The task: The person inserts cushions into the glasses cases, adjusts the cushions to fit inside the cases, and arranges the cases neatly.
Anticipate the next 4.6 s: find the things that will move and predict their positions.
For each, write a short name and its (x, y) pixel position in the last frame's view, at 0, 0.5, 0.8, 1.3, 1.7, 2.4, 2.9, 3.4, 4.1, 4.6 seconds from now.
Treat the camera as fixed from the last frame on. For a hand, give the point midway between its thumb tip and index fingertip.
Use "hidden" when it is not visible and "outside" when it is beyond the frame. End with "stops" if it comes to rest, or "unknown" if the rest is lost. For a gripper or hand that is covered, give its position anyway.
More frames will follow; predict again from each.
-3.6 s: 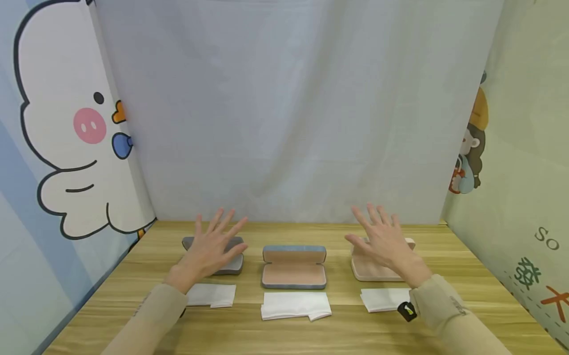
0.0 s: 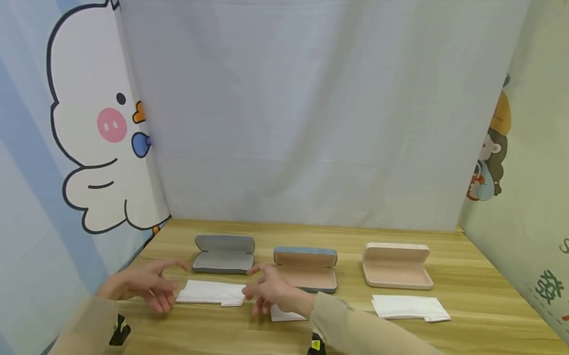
folded white tissue cushion: (212, 293) (212, 293) (212, 293) (213, 292) (213, 293) (211, 293) (212, 286) (213, 284) (215, 276) (214, 266)
left hand: (187, 271) (190, 280) (191, 281) (191, 283) (190, 285) (190, 286) (189, 280) (190, 277) (192, 269) (191, 262)
right hand: (243, 276) (239, 285) (241, 286) (240, 286) (239, 288) (236, 289) (238, 283) (240, 280) (241, 271) (238, 261)

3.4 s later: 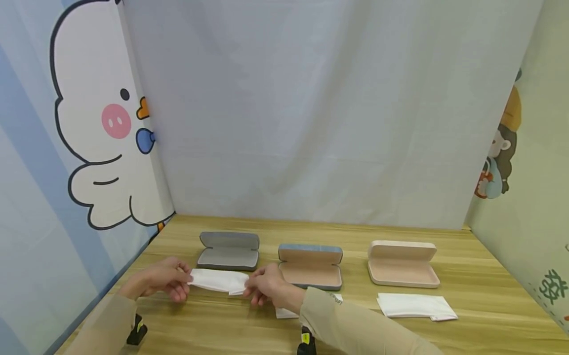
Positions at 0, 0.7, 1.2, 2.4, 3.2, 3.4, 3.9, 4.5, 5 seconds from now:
folded white tissue cushion: (219, 281) (220, 273) (219, 263) (225, 255) stops
left hand: (195, 273) (197, 266) (196, 258) (205, 250) stops
right hand: (245, 277) (246, 268) (243, 258) (249, 252) (252, 255) (253, 254) (255, 249) (250, 252) (251, 252)

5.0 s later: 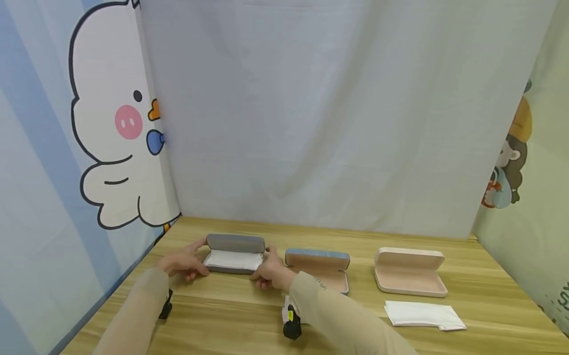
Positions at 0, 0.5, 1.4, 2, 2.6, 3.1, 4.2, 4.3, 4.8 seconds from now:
left hand: (211, 251) (209, 249) (209, 249) (208, 248) (208, 250) (211, 252) (211, 251) (211, 250) (218, 239)

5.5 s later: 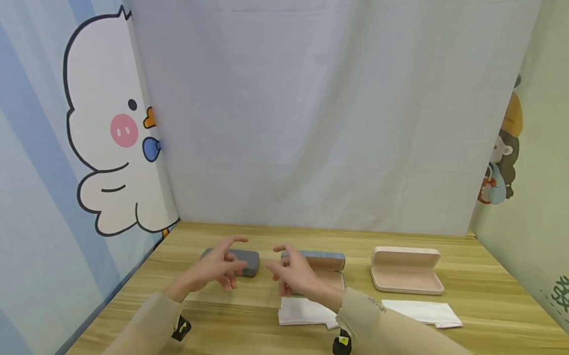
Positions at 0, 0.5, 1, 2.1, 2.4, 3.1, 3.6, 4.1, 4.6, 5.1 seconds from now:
folded white tissue cushion: (308, 312) (308, 312) (308, 312) (314, 311) (314, 311) (314, 310) (314, 302) (315, 290) (314, 279) (312, 278)
left hand: (248, 247) (260, 256) (271, 273) (282, 298) (284, 302) (284, 302) (284, 294) (285, 282) (285, 269) (284, 268)
right hand: (266, 251) (293, 254) (320, 271) (335, 300) (334, 302) (335, 305) (335, 295) (336, 285) (335, 275) (331, 274)

